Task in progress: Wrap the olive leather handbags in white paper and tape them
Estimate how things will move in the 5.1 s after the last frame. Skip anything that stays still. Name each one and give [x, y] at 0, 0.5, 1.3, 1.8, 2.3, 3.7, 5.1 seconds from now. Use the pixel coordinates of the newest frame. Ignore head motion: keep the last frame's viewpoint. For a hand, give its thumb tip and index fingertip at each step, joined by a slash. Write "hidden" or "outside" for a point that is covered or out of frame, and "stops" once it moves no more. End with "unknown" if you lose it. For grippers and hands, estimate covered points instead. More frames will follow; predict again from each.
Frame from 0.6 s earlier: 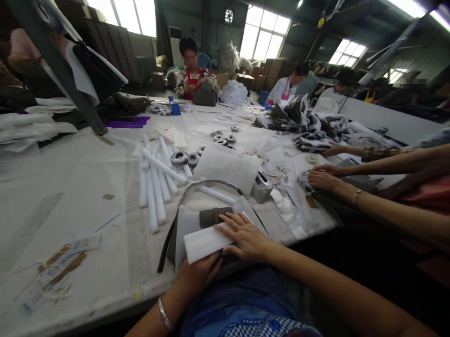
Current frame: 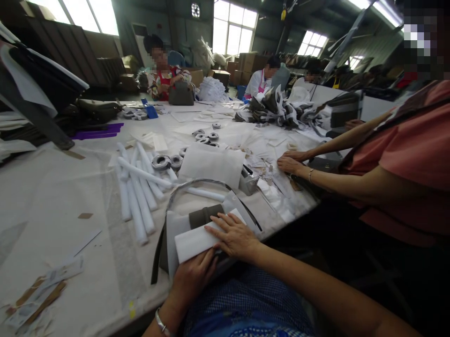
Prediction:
left hand: [214, 259]/[216, 248] [221, 247]/[219, 226] unknown
right hand: [214, 247]/[207, 228] [215, 246]/[209, 226] [298, 298]/[292, 300] [295, 249]/[286, 253] [210, 196]/[208, 192] [245, 242]/[241, 237] [252, 219]/[250, 205]

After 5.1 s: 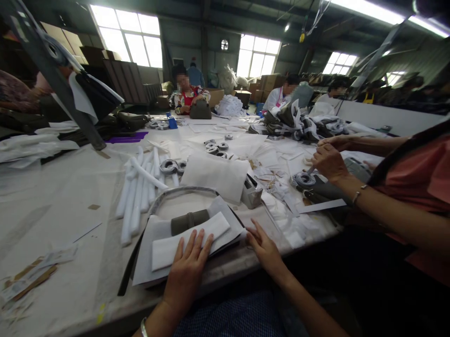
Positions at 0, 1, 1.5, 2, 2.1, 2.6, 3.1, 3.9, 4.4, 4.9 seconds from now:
folded white foam pad: [191, 241] [178, 243] [178, 244] [177, 244] [176, 243] [169, 242] [179, 239] [178, 256] [179, 253] [177, 242]
olive leather handbag: [191, 235] [186, 235] [186, 236] [185, 235] [184, 235] [177, 238] [180, 236] [178, 243] stops
white paper strip: hidden hidden [275, 211] [271, 229] [256, 256] [215, 279] [211, 242] [207, 202] [203, 228] [210, 241]
left hand: [197, 255]/[212, 237] [190, 257]/[201, 240] [187, 259]/[202, 241] [189, 258]/[201, 240] [188, 257]/[198, 239] [189, 256]/[188, 236] [187, 256]/[200, 238] [190, 275]/[201, 255] [185, 266]/[200, 249] [188, 254]/[203, 237]
right hand: [248, 234]/[248, 218] [237, 246]/[235, 239] [276, 216]/[275, 216] [267, 232]/[264, 234] [255, 259]/[250, 260] [216, 274]/[212, 249] [243, 221]/[239, 219] [200, 208]/[203, 197] [210, 232]/[207, 207] [220, 268]/[206, 270]

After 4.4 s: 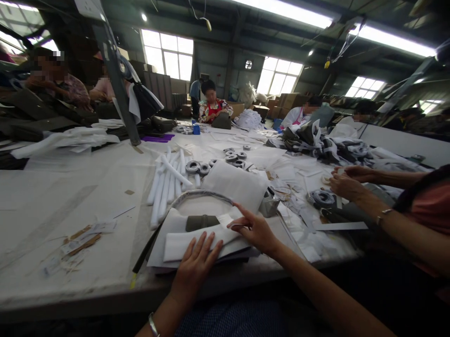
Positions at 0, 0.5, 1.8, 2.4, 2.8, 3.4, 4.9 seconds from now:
folded white foam pad: [202, 242] [201, 232] [198, 236] [203, 236] [204, 235] stops
white paper strip: [227, 223] [232, 236] [228, 251] [228, 250] [234, 236] stops
left hand: [206, 255]/[221, 241] [208, 245]/[224, 231] [207, 247]/[226, 237] [208, 250]/[226, 241] [209, 249]/[227, 238] [222, 252]/[229, 239] [223, 255]/[230, 246]
right hand: [233, 227]/[231, 204] [240, 261]/[227, 260] [216, 220]/[214, 212] [226, 228]/[224, 226] [230, 257]/[225, 226] [240, 264]/[236, 238] [235, 244]/[230, 247]

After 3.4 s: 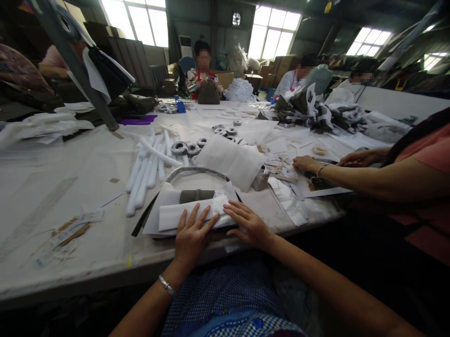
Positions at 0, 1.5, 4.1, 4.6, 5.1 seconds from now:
grey tape dispenser: [259, 179] [259, 179] [250, 168] [247, 165] [247, 165]
piece of clear tape: hidden hidden hidden [272, 154] [271, 182]
right hand: [230, 235]/[224, 213] [223, 219]/[219, 222] [257, 160]/[260, 169] [273, 152]/[268, 160] [269, 181]/[270, 188]

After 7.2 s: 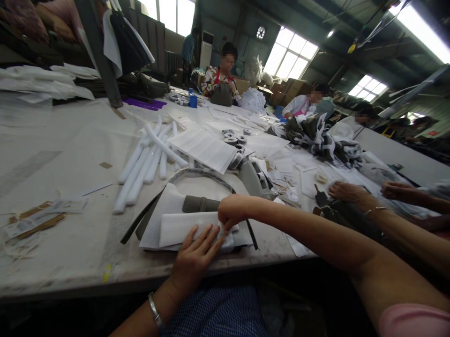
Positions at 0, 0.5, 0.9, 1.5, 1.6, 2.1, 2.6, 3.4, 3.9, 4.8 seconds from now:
folded white foam pad: [195, 228] [196, 229] [197, 228] [200, 227] [200, 226] [199, 228] [199, 226] [205, 222] [196, 217] [196, 216]
white paper strip: [226, 235] [231, 237] [234, 233] [235, 230] [245, 233] [246, 239] [250, 244] [275, 234] stops
piece of clear tape: [222, 231] [223, 232] [224, 231] [223, 217] [223, 218] hidden hidden hidden hidden hidden
left hand: [214, 248]/[224, 237] [213, 248]/[228, 235] [216, 249]/[228, 237] [217, 249]/[229, 237] [217, 249]/[229, 237] [214, 247]/[229, 237] [207, 250]/[223, 237] [184, 248]/[199, 234] [180, 251]/[189, 232] [183, 249]/[192, 229]
right hand: [226, 234]/[229, 227] [225, 229]/[229, 223] [227, 225]/[229, 219] [223, 209]/[227, 201] [224, 197]/[226, 192] [218, 211]/[220, 208] [227, 250]/[222, 226] [232, 259]/[229, 248] [202, 250]/[201, 239] [291, 231]/[288, 229]

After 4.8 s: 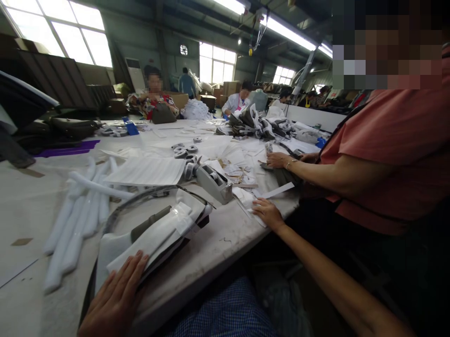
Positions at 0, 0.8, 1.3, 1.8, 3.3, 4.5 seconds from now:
folded white foam pad: [149, 243] [149, 240] [137, 231] [152, 233] [182, 239] [176, 245]
olive leather handbag: [153, 236] [153, 235] [141, 230] [159, 230] [182, 236] [182, 236]
white paper strip: [252, 208] [225, 284] [195, 275] [178, 299] [152, 251] [171, 267]
left hand: [143, 285]/[145, 259] [141, 283]/[143, 260] [133, 278]/[121, 260] [140, 275]/[147, 256] [168, 285]/[176, 263] [163, 286]/[172, 263]
right hand: [254, 211]/[252, 210] [231, 240]/[227, 238] [178, 270]/[176, 239] [182, 245]/[177, 246] [158, 262]/[150, 265] [160, 233]/[164, 236]

